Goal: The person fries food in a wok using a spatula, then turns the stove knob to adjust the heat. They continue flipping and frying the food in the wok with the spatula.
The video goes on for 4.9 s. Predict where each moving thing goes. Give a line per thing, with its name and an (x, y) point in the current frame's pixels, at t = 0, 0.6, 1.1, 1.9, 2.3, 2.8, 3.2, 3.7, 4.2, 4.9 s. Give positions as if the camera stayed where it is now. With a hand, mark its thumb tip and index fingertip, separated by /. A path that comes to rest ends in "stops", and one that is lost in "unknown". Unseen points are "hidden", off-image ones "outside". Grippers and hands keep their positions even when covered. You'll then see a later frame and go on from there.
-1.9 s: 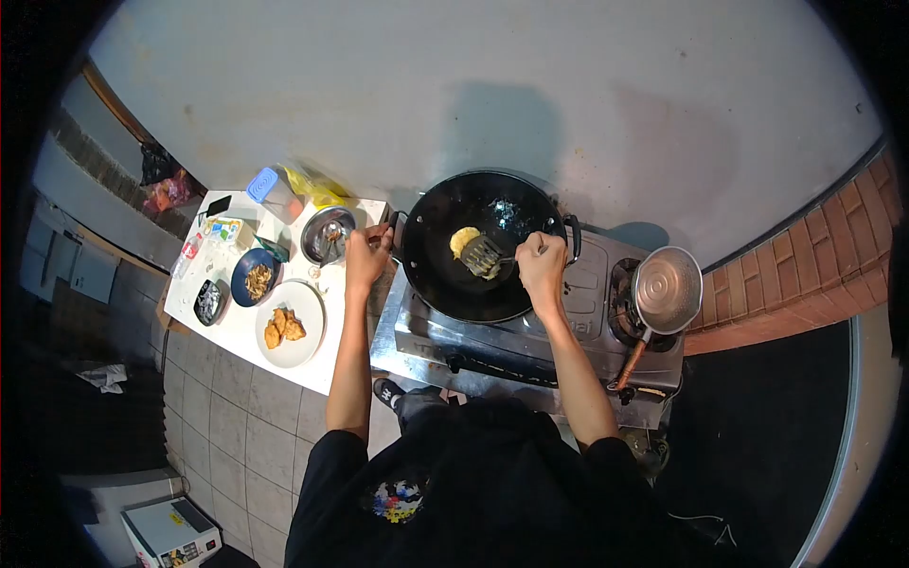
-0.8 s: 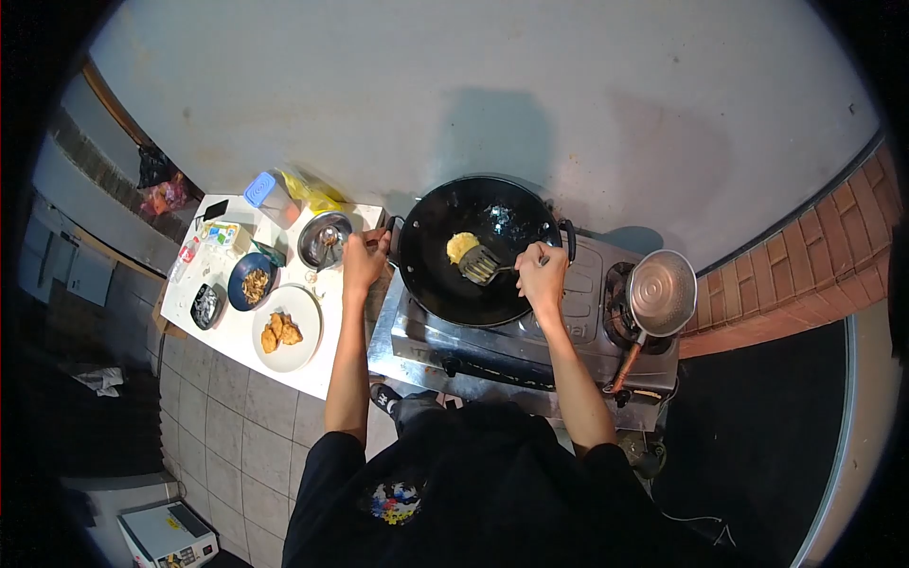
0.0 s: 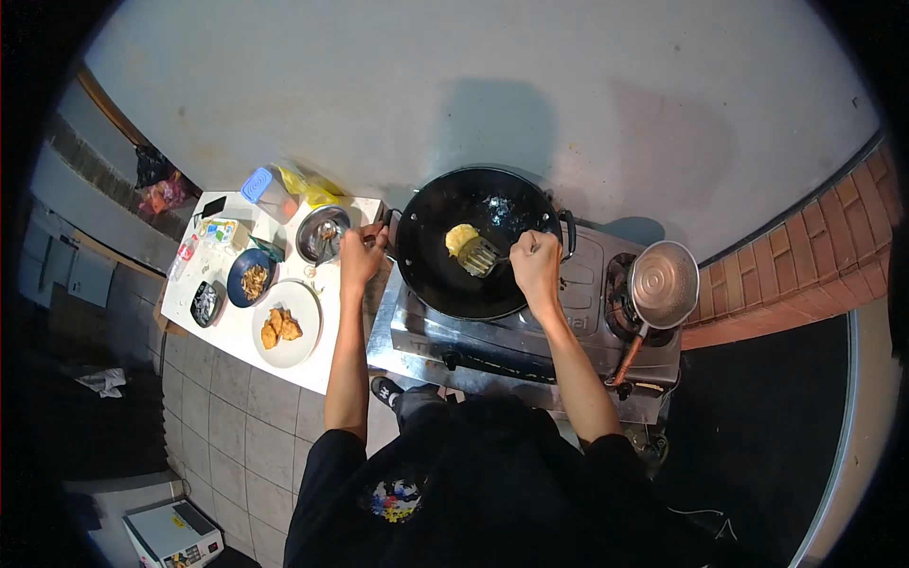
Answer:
slotted metal spatula: (498, 258) (518, 272) (517, 268) (500, 253) (494, 252) (494, 252) (500, 249) (514, 269) (515, 265) (511, 256)
right hand: (528, 237)/(524, 251) (547, 254)/(544, 267) (541, 242)/(537, 255) (530, 237)/(525, 254) (521, 243)/(519, 255) (520, 240)/(517, 251) (525, 243)/(519, 258) (541, 248)/(540, 261) (541, 237)/(538, 250) (542, 237)/(542, 249)

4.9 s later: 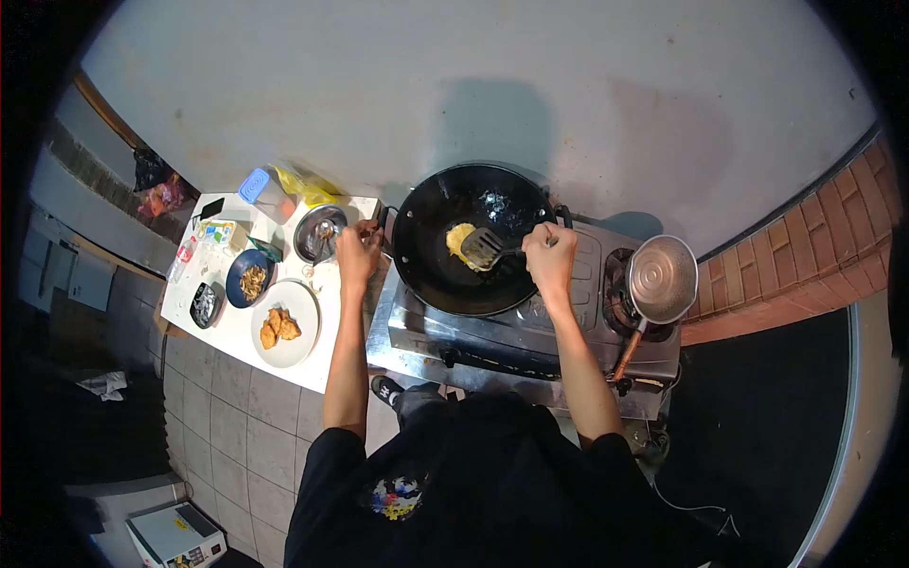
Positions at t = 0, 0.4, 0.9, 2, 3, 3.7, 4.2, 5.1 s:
slotted metal spatula: (507, 251) (495, 249) (495, 248) (496, 255) (489, 247) (488, 247) (520, 254) (513, 258)
right hand: (538, 232)/(538, 244) (524, 229)/(524, 243) (521, 230)/(518, 242) (523, 247)/(521, 259) (517, 238)/(510, 251) (515, 236)/(514, 247) (544, 228)/(539, 246) (532, 218)/(534, 233)

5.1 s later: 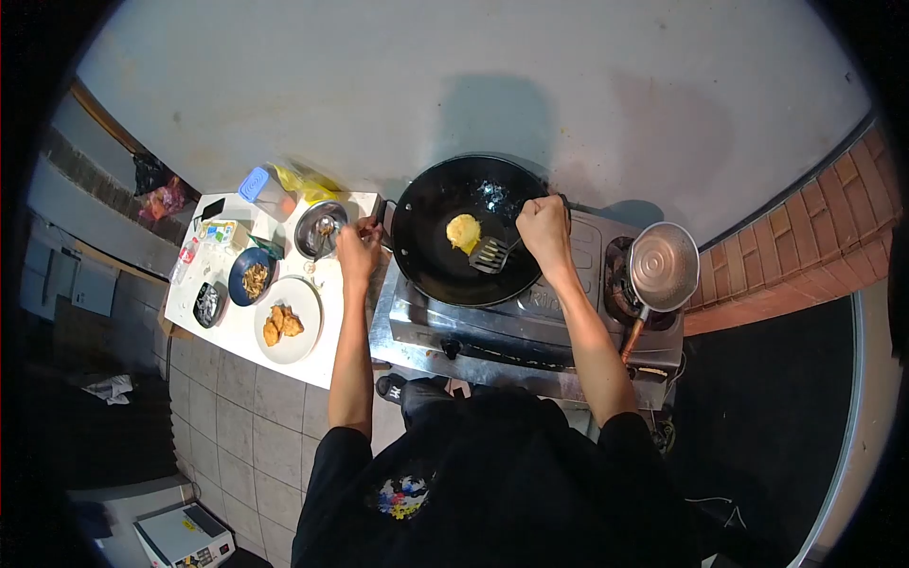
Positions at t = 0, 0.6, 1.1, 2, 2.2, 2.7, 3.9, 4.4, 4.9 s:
slotted metal spatula: (511, 247) (493, 234) (492, 236) (506, 235) (517, 245) (517, 243) (503, 243) (495, 244) (483, 236)
right hand: (530, 206)/(532, 222) (521, 218)/(521, 234) (519, 221)/(521, 234) (535, 222)/(533, 240) (545, 222)/(546, 238) (533, 206)/(537, 221) (526, 223)/(528, 236) (524, 228)/(524, 240) (522, 226)/(510, 238)

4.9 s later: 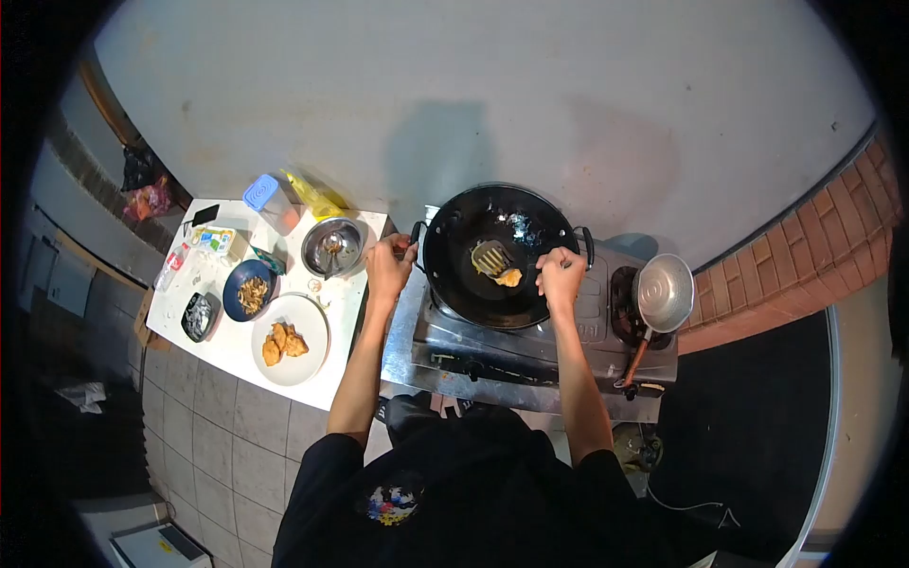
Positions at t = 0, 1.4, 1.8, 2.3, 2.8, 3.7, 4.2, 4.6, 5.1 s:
slotted metal spatula: (518, 263) (553, 277) (548, 274) (549, 273) (548, 272) (528, 262) (539, 268) stops
right hand: (554, 255)/(544, 266) (572, 249)/(570, 259) (568, 239)/(566, 252) (567, 238)/(566, 251) (572, 243)/(571, 255) (550, 247)/(550, 258) (565, 254)/(563, 269) (559, 258)/(557, 272) (563, 265)/(557, 277)

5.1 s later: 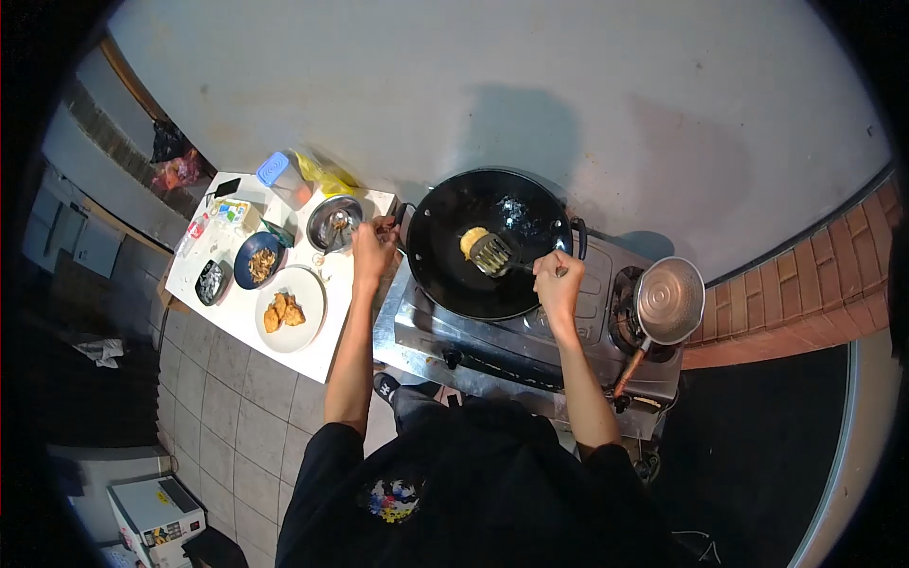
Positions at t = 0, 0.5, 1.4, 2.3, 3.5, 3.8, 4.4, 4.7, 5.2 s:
slotted metal spatula: (517, 264) (509, 253) (532, 230) (515, 234) (509, 261) (507, 265) (547, 243) (538, 243) (535, 248)
small battered fritter: (497, 267) (497, 267) (497, 267) (486, 262) (498, 248) stops
right hand: (549, 257)/(541, 270) (536, 245)/(537, 256) (541, 211)/(544, 220) (537, 212)/(542, 223) (540, 241)/(540, 253) (537, 250)/(538, 262) (561, 233)/(563, 243) (543, 238)/(547, 243) (539, 262)/(544, 260)

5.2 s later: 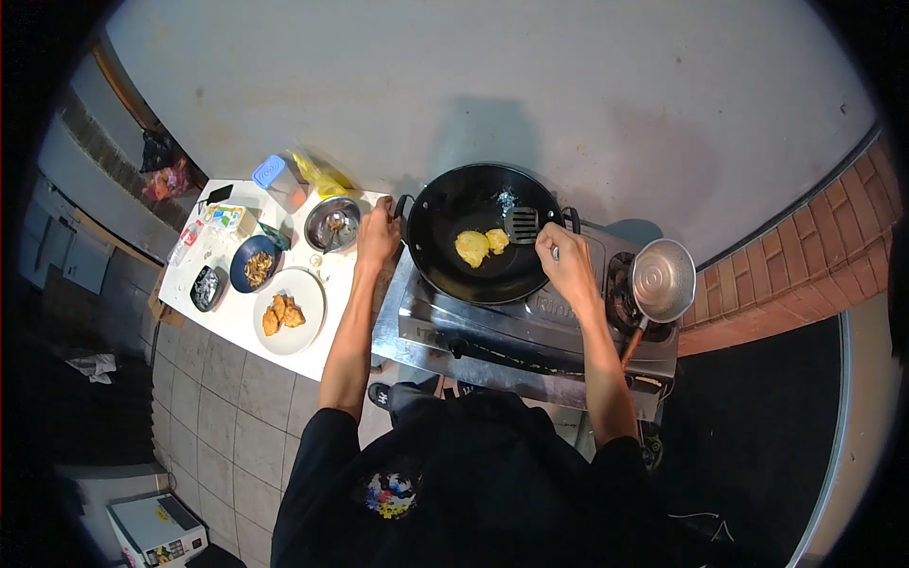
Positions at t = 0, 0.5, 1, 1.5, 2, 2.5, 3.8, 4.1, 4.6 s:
slotted metal spatula: (535, 231) (515, 226) (527, 273) (541, 289) (528, 284) stops
left hand: (395, 220)/(389, 198) (400, 223)/(394, 214) (393, 234)/(379, 220) (398, 231)/(384, 216) (382, 327)/(371, 304) (388, 415)/(388, 412) (416, 401)/(422, 399) (415, 402)/(421, 400) (412, 412)/(418, 408)
right hand: (541, 244)/(545, 242) (526, 260)/(525, 251) (547, 325)/(535, 313) (576, 328)/(564, 317) (572, 332)/(559, 319) (468, 386)/(462, 380) (454, 344)/(461, 348) (468, 353)/(463, 343) (470, 350)/(466, 344)

